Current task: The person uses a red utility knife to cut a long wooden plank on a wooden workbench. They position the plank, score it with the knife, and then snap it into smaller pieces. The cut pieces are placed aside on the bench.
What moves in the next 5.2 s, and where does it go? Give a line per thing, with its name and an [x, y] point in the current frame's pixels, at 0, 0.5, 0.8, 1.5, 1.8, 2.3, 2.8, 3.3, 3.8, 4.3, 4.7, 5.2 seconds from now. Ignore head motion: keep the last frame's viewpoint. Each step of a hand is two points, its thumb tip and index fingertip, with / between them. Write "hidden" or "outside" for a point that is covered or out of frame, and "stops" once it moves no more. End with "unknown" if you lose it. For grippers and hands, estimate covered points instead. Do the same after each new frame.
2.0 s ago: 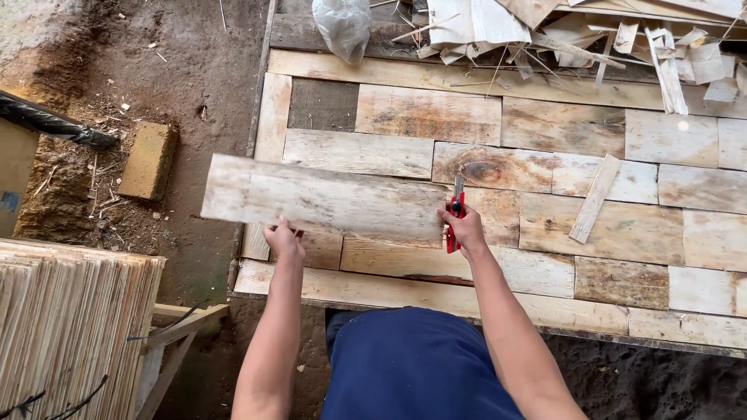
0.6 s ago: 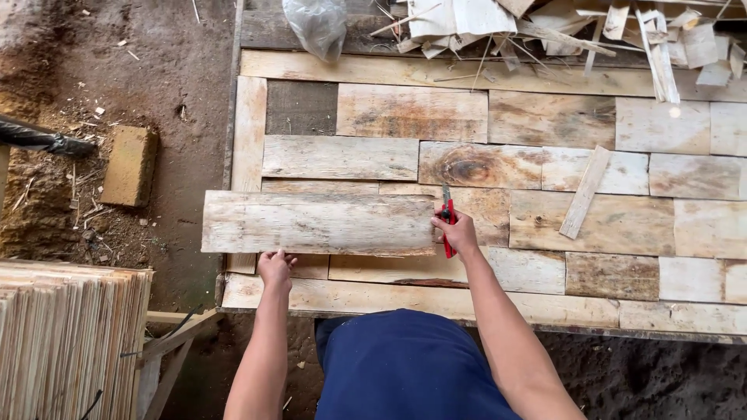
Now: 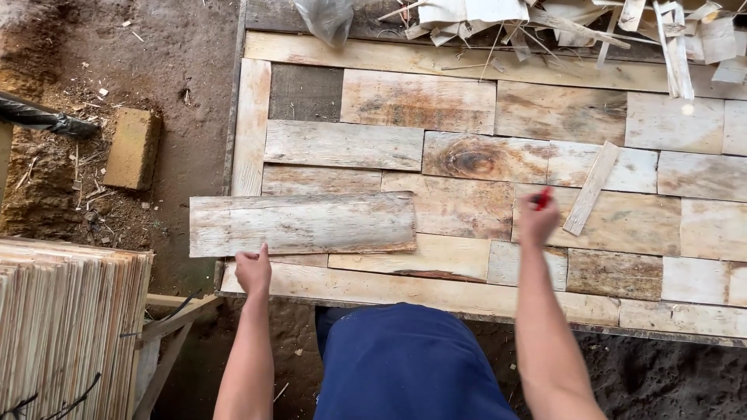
red utility knife: [542, 201] [441, 215] [416, 216] [410, 214] [411, 223] [411, 210] [410, 211] [423, 211] [415, 198] [458, 180] [590, 218] [585, 222]
left hand: [269, 248]/[259, 259] [400, 222]/[396, 196] [400, 223]/[396, 193] [397, 220]/[399, 192] [398, 221]/[398, 192] [396, 221]/[398, 193] [393, 219]/[399, 191] [399, 222]/[398, 192] [399, 223]/[402, 200] [399, 224]/[396, 197] [354, 234]/[345, 205] [351, 254]/[345, 200]
right hand: [529, 194]/[531, 199] [424, 212]/[430, 217] [403, 216]/[414, 217] [400, 216]/[410, 218] [403, 226]/[413, 230] [401, 212]/[411, 214] [400, 213]/[410, 215] [413, 211]/[419, 214] [407, 205]/[412, 205] [443, 174]/[445, 182] [555, 213]/[590, 217] [559, 219]/[585, 223]

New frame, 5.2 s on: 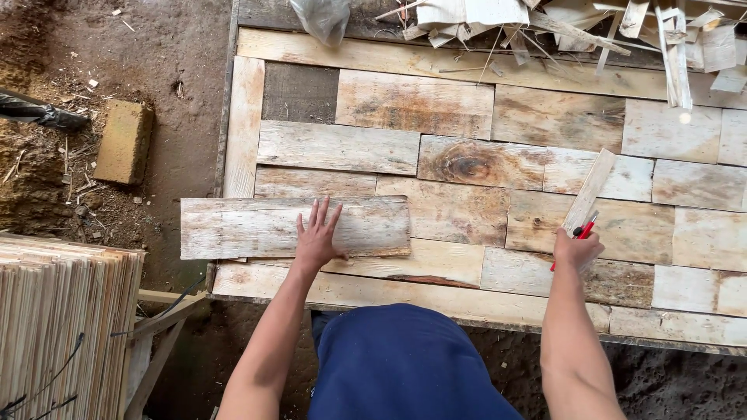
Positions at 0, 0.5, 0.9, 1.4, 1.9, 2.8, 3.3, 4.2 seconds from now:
red utility knife: [581, 233] [445, 240] [424, 243] [402, 211] [344, 119] [350, 112] [349, 113] [334, 106]
whitish weathered wooden plank: [295, 228] [293, 228] [291, 231] [257, 198] [201, 96] [220, 93] [221, 90] [191, 91]
left hand: [347, 260]/[342, 206] [337, 265]/[345, 203] [334, 267]/[341, 209] [293, 230]/[315, 200] [233, 130]/[270, 107] [258, 129]/[270, 97] [257, 129]/[268, 99] [231, 67]/[242, 55]
right hand: [556, 229]/[582, 234] [427, 240]/[430, 237] [405, 242]/[410, 236] [385, 208]/[389, 205] [327, 117]/[333, 114] [335, 115]/[339, 114] [335, 115]/[339, 114] [311, 100]/[326, 102]

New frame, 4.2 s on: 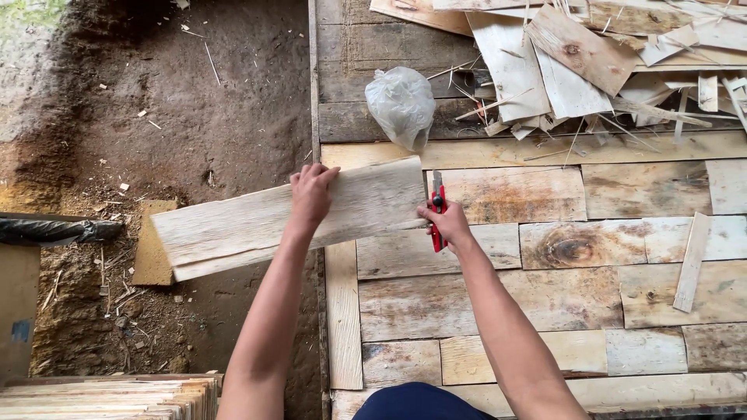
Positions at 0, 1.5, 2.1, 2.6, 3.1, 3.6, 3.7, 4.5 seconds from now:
whitish weathered wooden plank: [292, 217] [312, 208] stops
left hand: [327, 186]/[338, 173] [356, 240]/[363, 202] [356, 241]/[363, 201] [359, 241]/[363, 203] [360, 241]/[363, 203] [342, 223]/[346, 197] [339, 223]/[348, 197] [351, 243]/[351, 196]
right hand: [415, 209]/[425, 205] [433, 223]/[435, 214] [428, 221]/[433, 214] [431, 220]/[431, 214] stops

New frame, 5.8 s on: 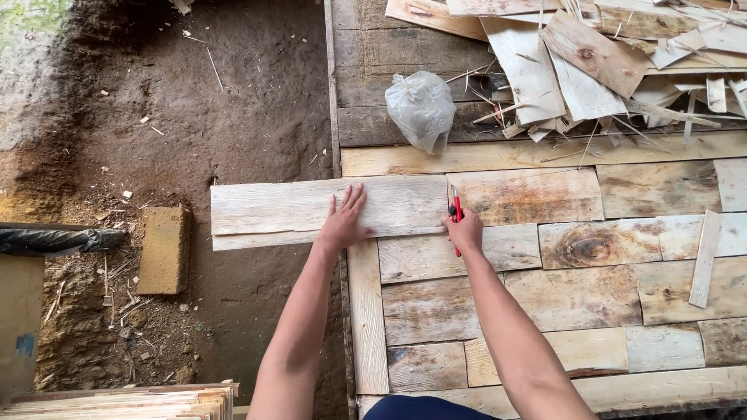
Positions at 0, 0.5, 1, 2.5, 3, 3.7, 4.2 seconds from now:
red utility knife: [456, 216] [454, 213] [395, 206] [451, 301] [512, 308] [605, 183] [567, 41]
whitish weathered wooden plank: [330, 210] [331, 211] [332, 209] [409, 215] [458, 251] [538, 162] [495, 34]
left hand: [374, 236]/[368, 194] [364, 223]/[365, 194] [363, 221]/[361, 194] [386, 200]/[385, 197] [439, 237]/[442, 233] [462, 259]/[453, 239] [464, 260]/[454, 240]
right hand: [444, 222]/[449, 219] [441, 221]/[452, 212] [382, 205]/[389, 209] [426, 303]/[436, 304] [487, 318]/[495, 313] [579, 193]/[587, 194] [546, 47]/[563, 60]

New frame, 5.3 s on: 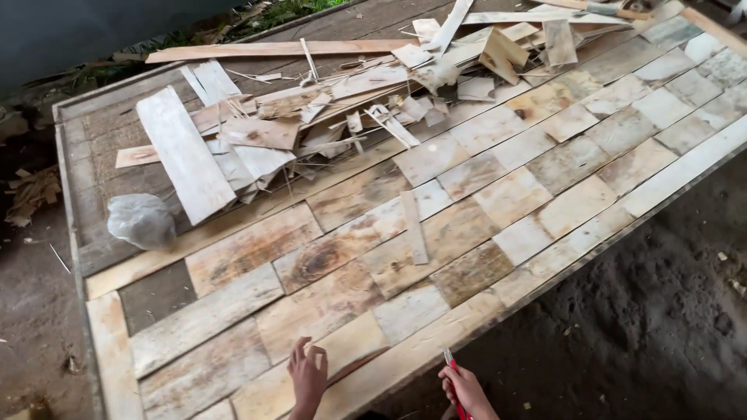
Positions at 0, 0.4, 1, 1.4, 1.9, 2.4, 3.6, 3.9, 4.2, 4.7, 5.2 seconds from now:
red utility knife: [455, 380] [527, 341] [507, 268] [444, 130] [377, 86] [377, 44] [404, 51] [442, 55] [475, 74] [492, 137] [497, 166]
long split plank with a knot: [327, 93] [327, 93] [327, 93] [327, 93] [327, 93] [323, 66] [346, 79] [378, 62] [402, 52] [414, 103] [427, 96]
left hand: [324, 357]/[325, 354] [407, 329]/[406, 324] [392, 233]/[383, 222] [390, 228]/[381, 220] [391, 227]/[383, 216] [393, 229]/[383, 217] [395, 232]/[382, 220] [393, 232]/[381, 220] [393, 232]/[379, 220] [413, 140]/[416, 144] [441, 140]/[438, 140]
right hand: [445, 366]/[440, 377] [513, 330]/[510, 341] [492, 270]/[496, 276] [436, 132]/[439, 136] [372, 96]/[368, 87] [361, 45]/[366, 54] [399, 65]/[408, 62] [433, 64]/[441, 64] [462, 78]/[466, 81] [477, 137]/[478, 143] [479, 161]/[481, 166]

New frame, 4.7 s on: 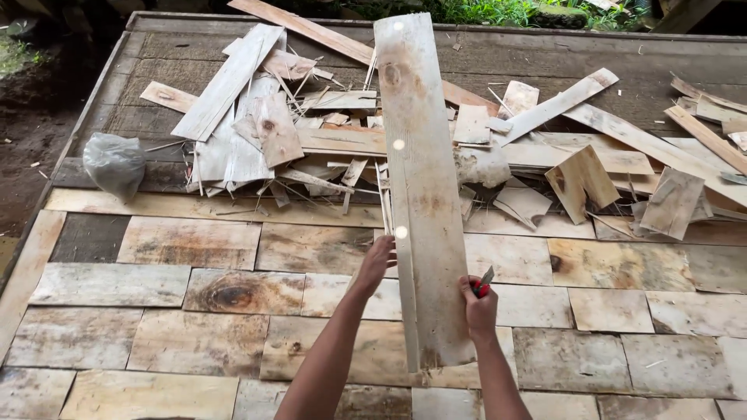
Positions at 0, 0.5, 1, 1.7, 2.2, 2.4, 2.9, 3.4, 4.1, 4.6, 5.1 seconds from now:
red utility knife: [481, 286] [461, 324] [458, 333] [334, 414] outside [282, 403] [228, 351] [199, 369] [178, 359] [190, 354] [156, 349]
long split plank with a knot: [423, 192] [434, 198] [412, 249] [279, 393] outside outside outside [5, 353] outside outside outside
left hand: [389, 236]/[398, 237] [411, 260]/[408, 256] [340, 338]/[341, 333] [212, 403]/[216, 397] outside outside [26, 401]/outside [35, 318]/[26, 329] [20, 308]/[17, 321] [45, 322]/[38, 309] [135, 359]/[146, 325]
right hand: [463, 274]/[462, 279] [443, 306]/[446, 310] [446, 310]/[445, 301] [311, 402]/[326, 405] outside [269, 379]/[267, 382] [215, 329]/[229, 331] [185, 349]/[195, 345] [163, 348]/[174, 345] [173, 350]/[183, 349] [146, 351]/[157, 354]

